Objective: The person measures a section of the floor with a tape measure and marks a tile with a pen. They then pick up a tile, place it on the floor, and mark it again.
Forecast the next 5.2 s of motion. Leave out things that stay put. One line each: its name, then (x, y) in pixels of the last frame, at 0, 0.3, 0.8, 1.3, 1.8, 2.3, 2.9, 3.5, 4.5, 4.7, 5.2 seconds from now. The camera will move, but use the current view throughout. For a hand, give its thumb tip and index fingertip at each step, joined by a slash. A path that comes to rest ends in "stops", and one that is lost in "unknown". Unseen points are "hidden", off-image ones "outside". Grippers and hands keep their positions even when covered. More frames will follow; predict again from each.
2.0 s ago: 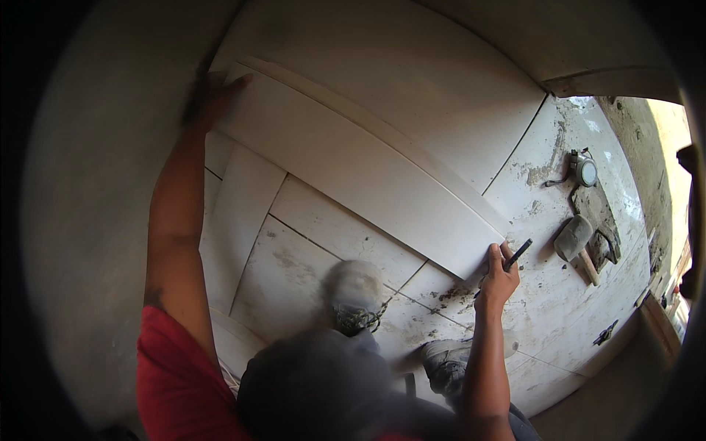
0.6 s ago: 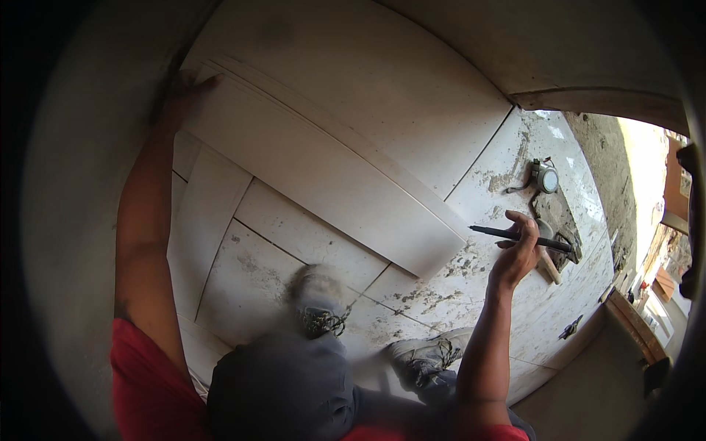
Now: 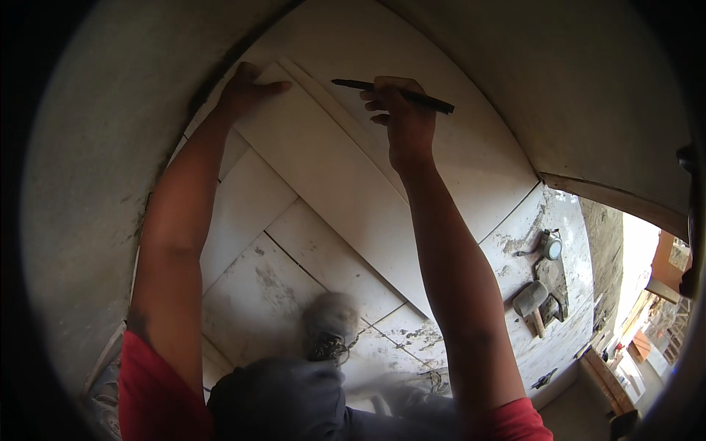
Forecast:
black marker pen: (394, 94) (333, 64) (314, 63) (316, 66) (318, 66) (312, 67) (346, 88) (321, 55) (355, 96) (357, 97) (331, 81)
right hand: (382, 83)/(376, 80) (318, 58)/(319, 59) (301, 60)/(300, 58) (303, 64)/(303, 62) (305, 62)/(304, 60) (296, 68)/(299, 66) (331, 86)/(337, 94) (303, 60)/(314, 62) (337, 103)/(351, 103) (340, 104)/(353, 102) (319, 85)/(322, 78)

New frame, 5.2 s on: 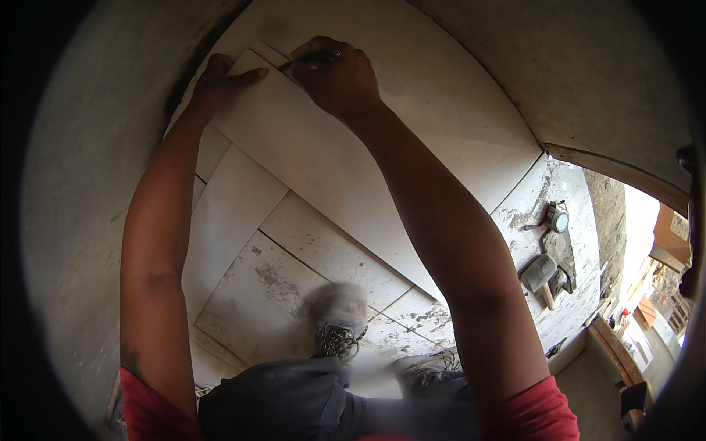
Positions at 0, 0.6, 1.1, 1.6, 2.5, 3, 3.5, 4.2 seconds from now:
black marker pen: (311, 61) (325, 71) (374, 118) (415, 159) (453, 203) (468, 220) (481, 238) (497, 259)
left hand: (264, 74)/(228, 61) (263, 74)/(228, 62) (263, 74)/(232, 62) (261, 73)/(233, 60) (253, 70)/(222, 56) (251, 68)/(219, 54) (248, 68)/(214, 52) (242, 66)/(209, 51)
right hand: (298, 67)/(300, 59) (314, 77)/(315, 72) (363, 122)/(361, 113) (403, 161)/(401, 151) (441, 202)/(443, 193) (456, 219)/(456, 211) (469, 238)/(471, 230) (487, 259)/(487, 251)

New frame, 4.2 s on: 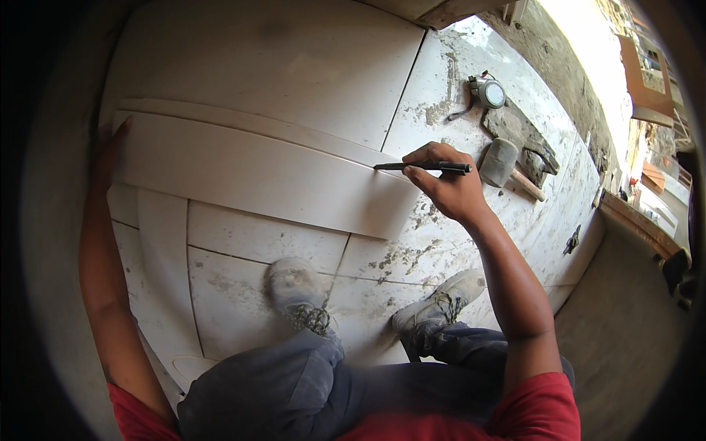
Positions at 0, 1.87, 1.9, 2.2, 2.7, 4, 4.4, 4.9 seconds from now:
black marker pen: (424, 166) (444, 210) (441, 213) (430, 219) (430, 245) (437, 226) (431, 233) (444, 181)
wide white tile plank: (254, 173) (255, 172) (254, 171) (257, 171) (254, 200) (274, 200) (280, 204) (280, 209)
left hand: (129, 122)/(106, 126) (128, 123)/(107, 126) (128, 123)/(107, 126) (127, 123)/(109, 125) (128, 151)/(104, 154) (161, 165)/(138, 166) (164, 164)/(142, 157) (345, 211)/(318, 178)
right hand: (410, 172)/(409, 163) (430, 202)/(425, 211) (425, 207)/(419, 215) (413, 210)/(406, 214) (413, 243)/(409, 249) (436, 244)/(432, 248) (432, 246)/(432, 246) (445, 194)/(440, 187)

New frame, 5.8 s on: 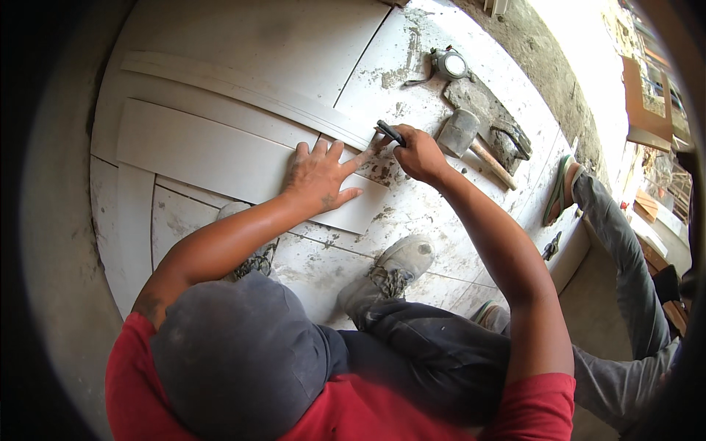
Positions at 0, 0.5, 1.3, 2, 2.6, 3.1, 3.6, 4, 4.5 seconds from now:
black marker pen: (393, 133) (393, 135) (388, 138) (384, 137) (377, 149) stops
left hand: (355, 189)/(369, 150) (351, 185)/(364, 145) (347, 191)/(354, 146) (342, 193)/(349, 145) (338, 191)/(342, 142) (336, 189)/(334, 138) (328, 182)/(327, 133) (324, 177)/(321, 130) (322, 176)/(319, 130)
right hand: (402, 151)/(383, 142) (402, 152)/(383, 144) (395, 149)/(378, 136) (392, 149)/(371, 130) (389, 154)/(365, 135) stops

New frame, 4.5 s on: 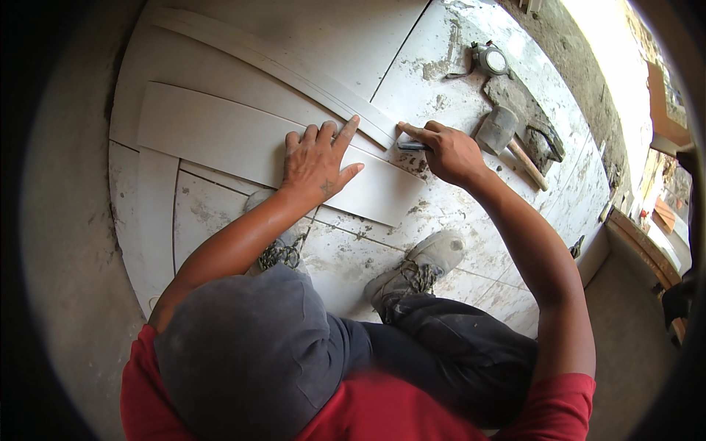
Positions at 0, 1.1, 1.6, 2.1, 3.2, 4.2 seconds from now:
left hand: (357, 166)/(355, 119) (346, 154)/(343, 109) (337, 147)/(331, 103) (327, 139)/(321, 96) (299, 117)/(292, 78) (294, 116)/(302, 83)

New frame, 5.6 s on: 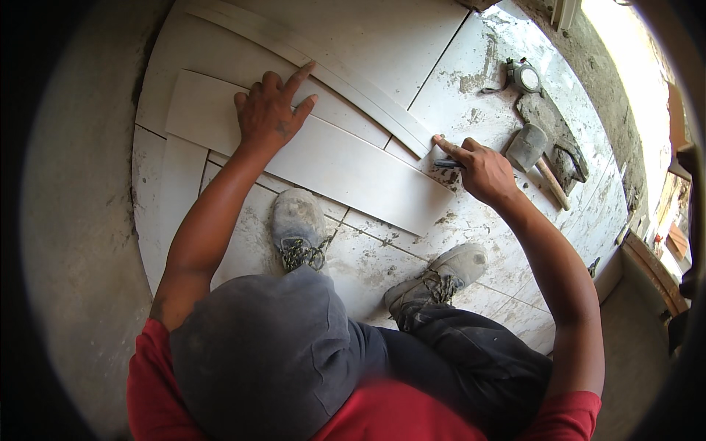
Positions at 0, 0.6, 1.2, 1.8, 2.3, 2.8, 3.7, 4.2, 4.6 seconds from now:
left hand: (309, 99)/(309, 65) (304, 94)/(301, 60) (298, 88)/(294, 55) (294, 84)/(288, 53) (289, 78)/(281, 48) (279, 72)/(269, 43) (285, 48)/(244, 51) (282, 45)/(241, 48) (273, 40)/(239, 47)

